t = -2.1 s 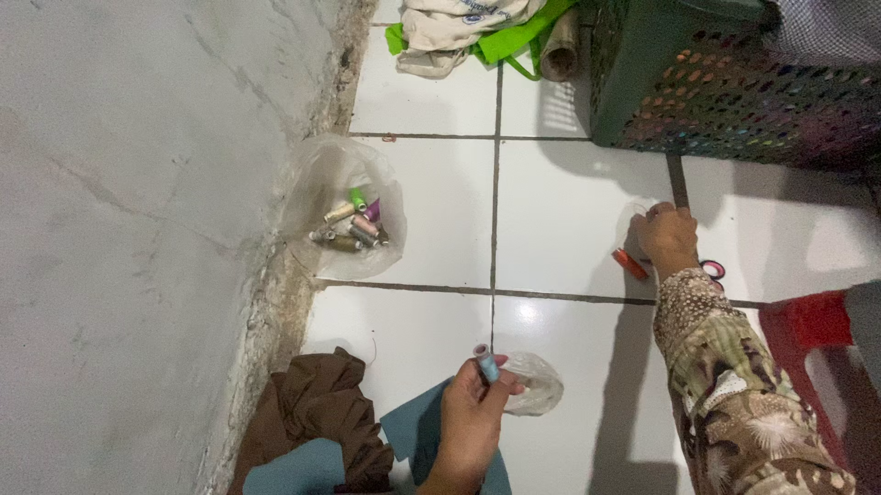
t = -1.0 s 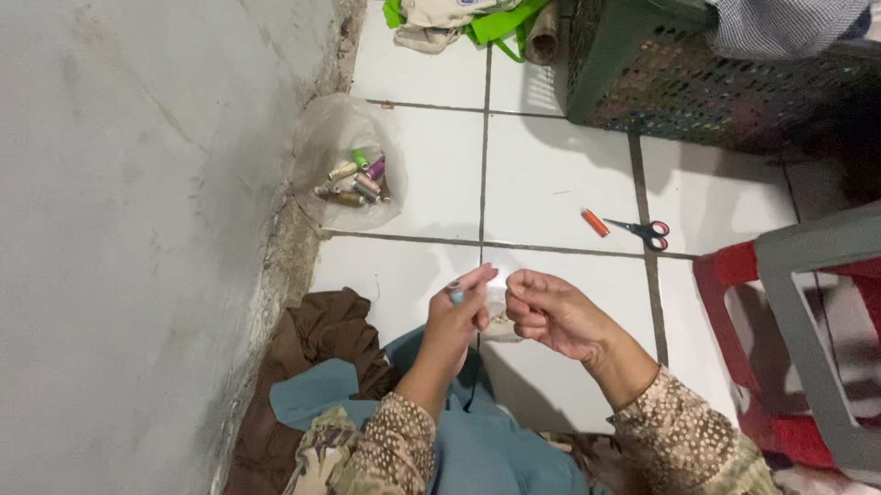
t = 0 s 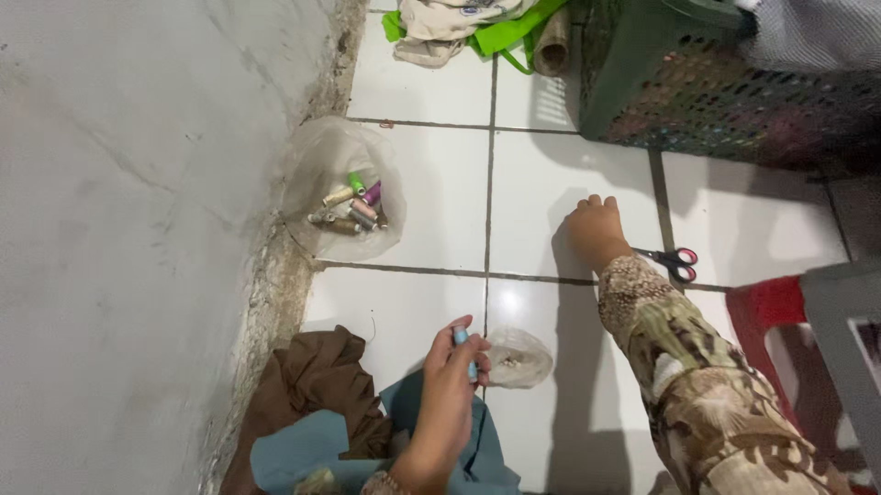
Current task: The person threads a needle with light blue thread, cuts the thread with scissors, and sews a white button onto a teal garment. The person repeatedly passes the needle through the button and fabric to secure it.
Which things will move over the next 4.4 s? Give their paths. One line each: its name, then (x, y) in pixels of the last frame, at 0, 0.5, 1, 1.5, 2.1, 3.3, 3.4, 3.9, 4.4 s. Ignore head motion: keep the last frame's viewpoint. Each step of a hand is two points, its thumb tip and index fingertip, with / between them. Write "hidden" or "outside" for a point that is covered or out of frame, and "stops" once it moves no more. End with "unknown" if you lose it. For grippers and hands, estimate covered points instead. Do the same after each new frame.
light blue thread spool: (467, 353) (464, 353) (454, 356) (456, 350) (473, 395) (494, 377) (496, 378) (504, 377) (517, 387)
sewing needle: hidden hidden hidden hidden (581, 381) (480, 346) (480, 348) hidden hidden
black and red scissors: (668, 260) (668, 260) (634, 255) (637, 368) (624, 447) stops
left hand: (470, 338)/(472, 319) (469, 341)/(471, 322) (455, 340)/(460, 321) (452, 362)/(455, 320) (477, 388)/(456, 345) (476, 355)/(498, 359) (477, 358)/(499, 362) (488, 368)/(488, 355) (499, 381)/(497, 373)
right hand: (579, 232)/(581, 223) (556, 248)/(563, 247) (635, 254)/(650, 251) (599, 364)/(597, 355) (584, 385)/(583, 383) (501, 392)/(500, 372) (506, 391)/(499, 375) (517, 386)/(505, 372) (524, 368)/(517, 369)

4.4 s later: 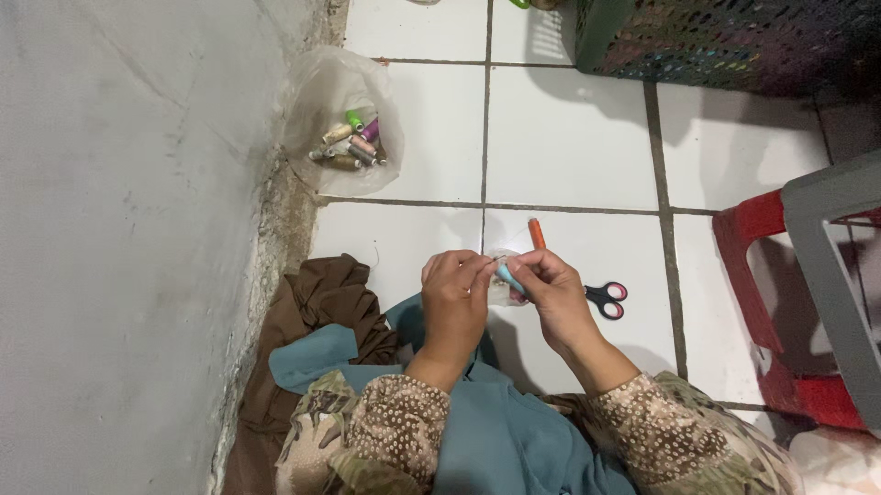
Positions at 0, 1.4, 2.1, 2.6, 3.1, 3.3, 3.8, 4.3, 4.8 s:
light blue thread spool: (509, 278) (400, 193) (353, 214) (428, 271) (474, 287) (478, 289) (487, 287) outside outside
sewing needle: hidden (414, 220) (436, 221) (456, 240) hidden hidden hidden hidden hidden
left hand: (491, 267)/(489, 261) (418, 228)/(420, 229) (436, 233)/(435, 234) (454, 248)/(454, 252) (486, 268)/(485, 272) (473, 262)/(478, 261) (483, 261)/(488, 260) (499, 265)/(508, 265) (507, 286)/(518, 284)
right hand: (516, 265)/(510, 267) (606, 224)/(615, 204) (485, 281)/(473, 232) (520, 265)/(518, 256) (517, 284)/(524, 273) (521, 277)/(530, 270) (508, 281)/(524, 280) (540, 264)/(529, 257) (551, 277)/(551, 279)

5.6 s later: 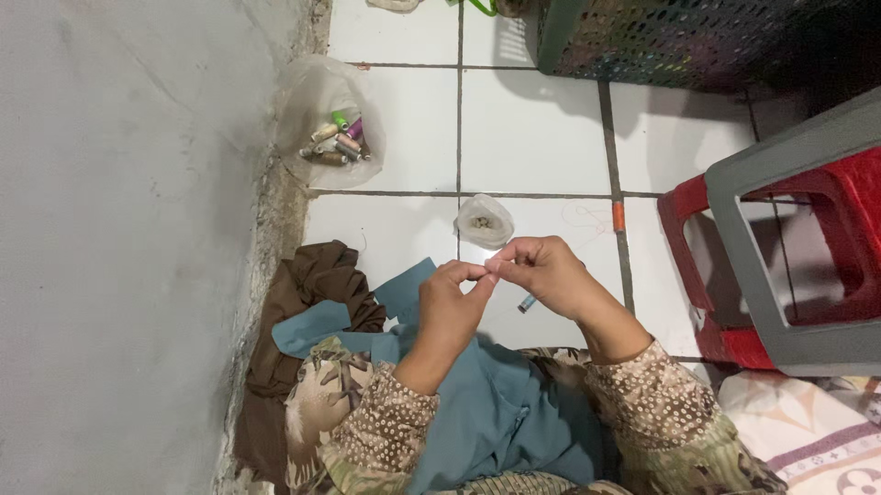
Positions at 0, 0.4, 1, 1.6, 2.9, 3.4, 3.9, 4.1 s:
light blue thread spool: (529, 301) (529, 301) (529, 301) (529, 301) (481, 250) (492, 262) stops
sewing needle: hidden hidden hidden hidden (449, 224) (452, 219) (455, 215) (472, 214)
black and red scissors: (559, 264) (559, 264) (559, 264) (559, 264) (559, 264) (550, 265) (580, 261) (560, 329)
left hand: (493, 274)/(484, 272) (493, 256)/(499, 258) (526, 269)/(533, 271) (507, 272)/(510, 275) (453, 234)/(458, 241) (455, 232)/(460, 237) (458, 228)/(462, 237) (474, 226)/(477, 238)
right hand: (492, 263)/(494, 273) (512, 271)/(507, 267) (541, 261)/(546, 256) (559, 220)/(563, 214) (478, 265)/(483, 251) (562, 281)/(568, 271) (575, 290)/(575, 271) (562, 344)/(535, 343)

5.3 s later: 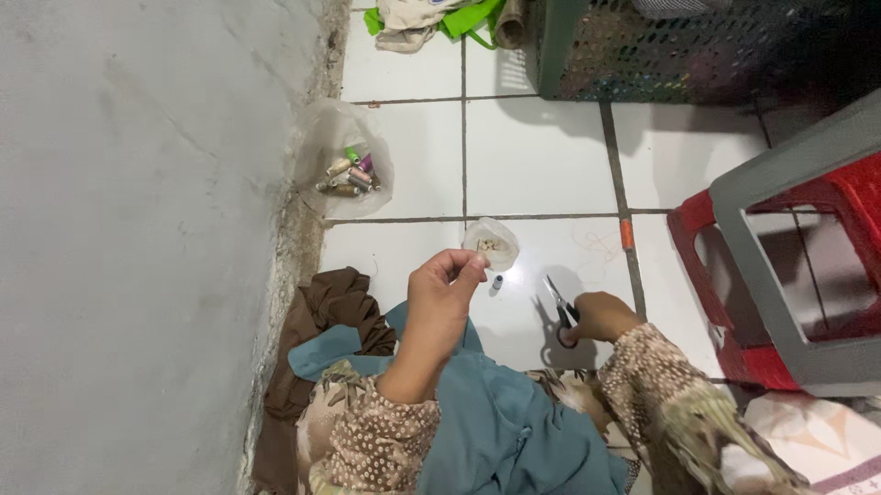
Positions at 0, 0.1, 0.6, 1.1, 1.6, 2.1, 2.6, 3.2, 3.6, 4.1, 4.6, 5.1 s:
sewing needle: (479, 247) (476, 250) (480, 248) (485, 246) (490, 244) (497, 248) stops
black and red scissors: (563, 311) (561, 320) (538, 332) (466, 369) stops
left hand: (482, 257)/(488, 261) (477, 262)/(484, 267) (495, 248)/(504, 250) (506, 255)/(517, 255) (494, 257)/(497, 252) (496, 264)/(501, 254) (506, 274)/(516, 261) (507, 272)/(507, 271) (503, 266)/(502, 264) stops
right hand: (567, 340)/(583, 326) (575, 343)/(590, 334) (515, 262)/(508, 245) (521, 258)/(518, 252) (537, 251)/(536, 255) (527, 273)/(541, 255) (531, 282)/(555, 262) (526, 289)/(530, 277) (526, 269)/(529, 268) (511, 260)/(514, 256) stops

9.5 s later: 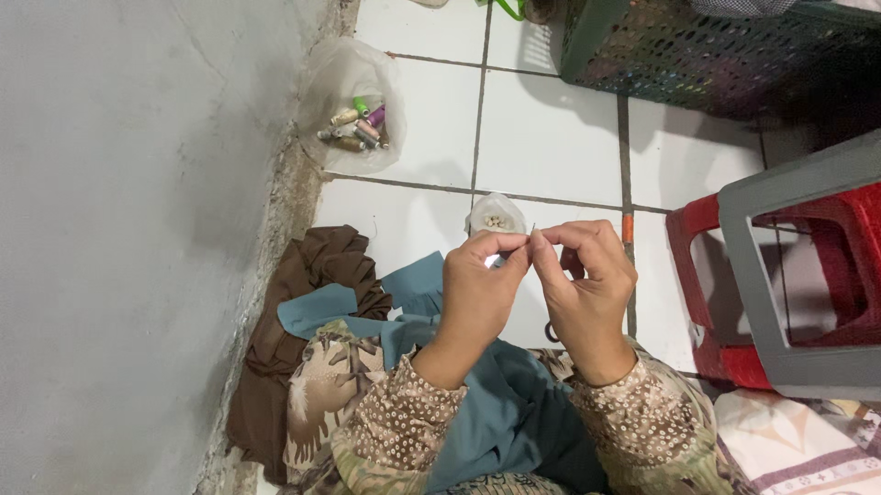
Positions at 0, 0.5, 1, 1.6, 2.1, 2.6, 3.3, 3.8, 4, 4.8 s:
light blue thread spool: hidden (505, 270) (505, 270) (505, 270) (505, 270) (505, 270) (479, 268) (461, 274) (473, 288) (493, 290)
sewing needle: (533, 230) (530, 235) (530, 238) (524, 238) hidden hidden (548, 174) (480, 76) (409, 26) outside
left hand: (531, 245)/(530, 240) (528, 245)/(525, 242) (524, 245)/(522, 239) (501, 253)/(511, 243) (548, 225)/(537, 227) (534, 189)/(529, 190) (513, 182)/(514, 182) (440, 75)/(454, 78) (370, 65)/(385, 48) (130, 5)/outside
right hand: (535, 236)/(545, 236) (536, 237)/(540, 235) (539, 236)/(537, 235) (581, 215)/(575, 214) (565, 214)/(561, 219) (542, 221)/(541, 226) (473, 251)/(472, 256) (467, 276)/(468, 281) (472, 277)/(473, 283) (492, 287)/(493, 290)

